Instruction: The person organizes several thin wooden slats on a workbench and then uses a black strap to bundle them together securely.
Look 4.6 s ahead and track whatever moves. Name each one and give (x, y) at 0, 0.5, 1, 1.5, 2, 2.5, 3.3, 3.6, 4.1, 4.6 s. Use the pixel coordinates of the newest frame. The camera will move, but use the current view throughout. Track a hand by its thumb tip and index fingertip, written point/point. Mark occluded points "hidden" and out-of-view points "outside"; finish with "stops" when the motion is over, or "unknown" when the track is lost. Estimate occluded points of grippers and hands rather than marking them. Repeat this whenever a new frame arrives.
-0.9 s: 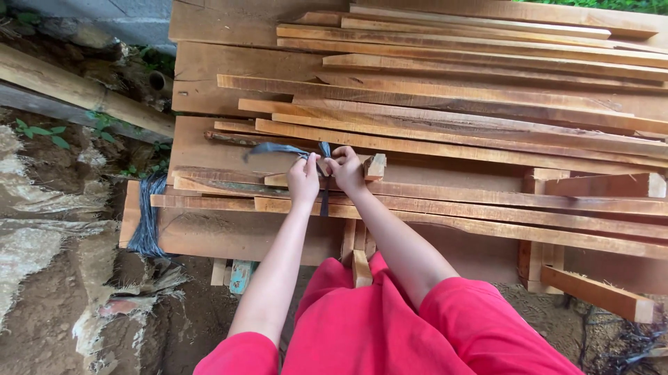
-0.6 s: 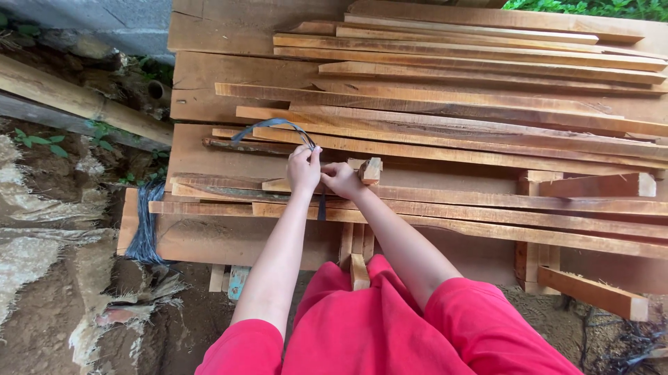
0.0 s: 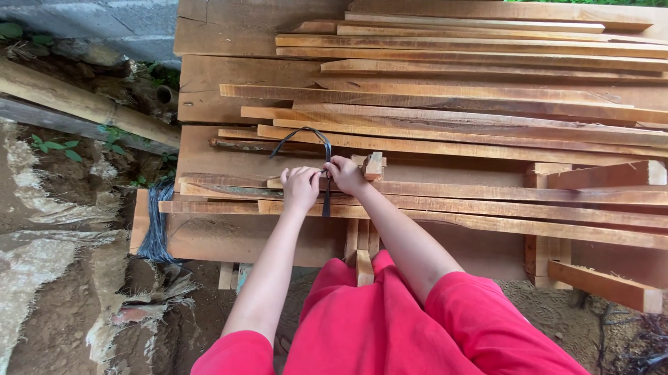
black strap: (327, 158) (328, 167) (326, 172) (324, 174) (323, 179) (324, 179) stops
left hand: (318, 174)/(320, 174) (325, 174)/(323, 172) (323, 176)/(321, 175) (324, 176)/(322, 177) (326, 175)/(323, 176) (325, 175)/(322, 176) (322, 164)/(319, 170) (321, 157)/(319, 162) (321, 152)/(320, 158) (327, 154)/(324, 158)
right hand: (327, 163)/(327, 172) (327, 167)/(329, 166) (329, 177)/(324, 173) (330, 176)/(326, 176) (334, 178)/(329, 171) (328, 183)/(329, 175) (330, 179)/(336, 180) (333, 181)/(337, 186) (329, 188)/(338, 193) (331, 185)/(334, 182)

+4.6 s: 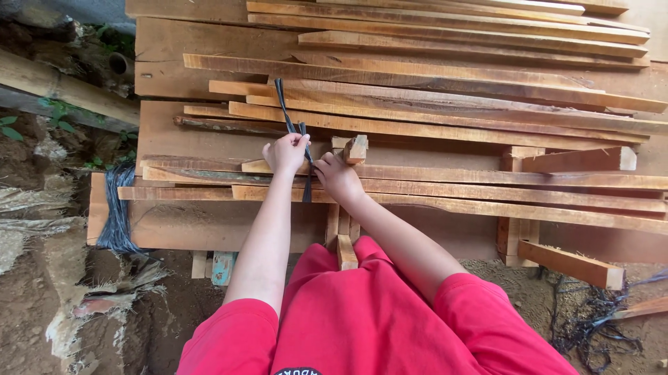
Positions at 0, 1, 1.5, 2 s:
left hand: (309, 136)/(306, 141) (303, 139)/(302, 144) (305, 129)/(306, 137) (311, 161)/(304, 163)
right hand: (315, 170)/(318, 167) (312, 177)/(320, 176) (316, 179)/(317, 178) (301, 150)/(302, 151)

